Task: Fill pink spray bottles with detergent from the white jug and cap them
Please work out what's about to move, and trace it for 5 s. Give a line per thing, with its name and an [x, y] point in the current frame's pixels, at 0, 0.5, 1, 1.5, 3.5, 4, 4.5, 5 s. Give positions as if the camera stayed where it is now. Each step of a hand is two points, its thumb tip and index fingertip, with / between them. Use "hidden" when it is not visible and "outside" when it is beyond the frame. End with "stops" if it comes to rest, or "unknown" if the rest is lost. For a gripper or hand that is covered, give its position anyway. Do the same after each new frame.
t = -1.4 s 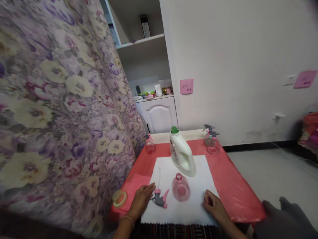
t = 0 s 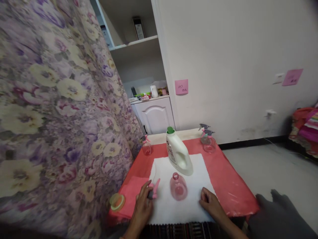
gray and pink trigger sprayer head: [152, 192] [125, 185] [143, 172] [170, 165] [175, 170] stops
left hand: [148, 201]/[154, 191] [134, 185]/[130, 178] [151, 175]/[149, 173] [173, 170]/[173, 170] [175, 177]/[177, 173] [175, 177]/[176, 171] [176, 177]/[177, 175] [175, 174]/[177, 171]

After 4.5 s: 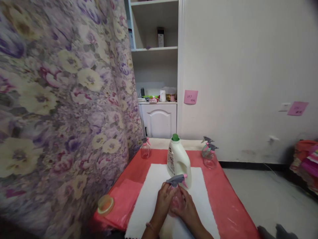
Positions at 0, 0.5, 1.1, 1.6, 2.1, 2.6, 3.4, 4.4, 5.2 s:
clear pink spray bottle: [176, 200] [178, 200] [181, 212] [188, 222] [184, 216] [181, 207] [182, 210] [178, 209] [176, 207]
gray and pink trigger sprayer head: [176, 180] [177, 178] [170, 176] [169, 177] [166, 174] [159, 175] [157, 181] [153, 180] [152, 177]
left hand: [176, 188]/[176, 186] [176, 185]/[178, 182] [170, 184]/[174, 182] [170, 186]/[175, 187] [168, 185]/[172, 185] [162, 185]/[166, 180] [162, 188]/[165, 182] [161, 186]/[163, 182] [162, 184]/[165, 181]
right hand: [175, 210]/[179, 187] [175, 213]/[179, 189] [179, 218]/[181, 194] [189, 210]/[179, 203] [190, 196]/[176, 212] [188, 195]/[171, 212] [186, 197]/[173, 214] [186, 196]/[170, 214] [185, 200]/[170, 206]

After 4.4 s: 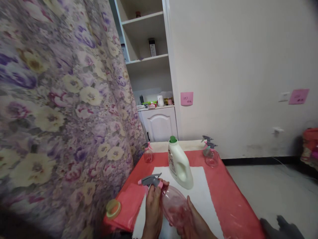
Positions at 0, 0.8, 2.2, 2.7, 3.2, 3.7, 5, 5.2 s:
gray and pink trigger sprayer head: [152, 181] [151, 179] [152, 179] [155, 179] [156, 180] [159, 181] [169, 187] [168, 188]
left hand: [159, 186]/[162, 182] [160, 184]/[164, 182] [160, 183]/[164, 181] [163, 185]/[166, 182] [163, 186]/[167, 184] [167, 186]/[170, 187] [175, 222]/[168, 194] [175, 222]/[168, 195]
right hand: [186, 195]/[172, 213] [184, 199]/[172, 205] unknown

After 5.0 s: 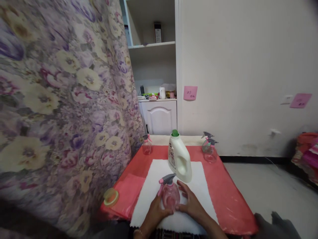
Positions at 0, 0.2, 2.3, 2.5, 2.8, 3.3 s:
clear pink spray bottle: [171, 197] [170, 196] [215, 162] stops
gray and pink trigger sprayer head: [168, 179] [167, 180] [216, 149] stops
right hand: [176, 209]/[178, 183] [171, 211]/[173, 181] [213, 165]/[218, 157] stops

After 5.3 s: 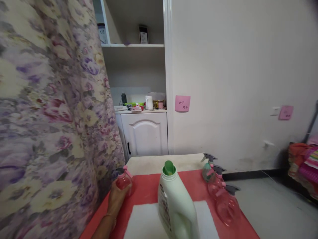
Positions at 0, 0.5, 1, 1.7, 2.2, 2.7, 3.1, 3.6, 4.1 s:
clear pink spray bottle: [124, 185] [144, 232] outside hidden outside outside outside outside hidden
gray and pink trigger sprayer head: [121, 172] [140, 206] outside hidden hidden hidden hidden hidden hidden

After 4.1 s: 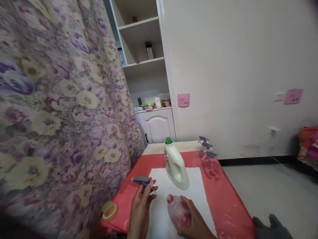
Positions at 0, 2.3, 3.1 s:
gray and pink trigger sprayer head: [143, 181] hidden [127, 187]

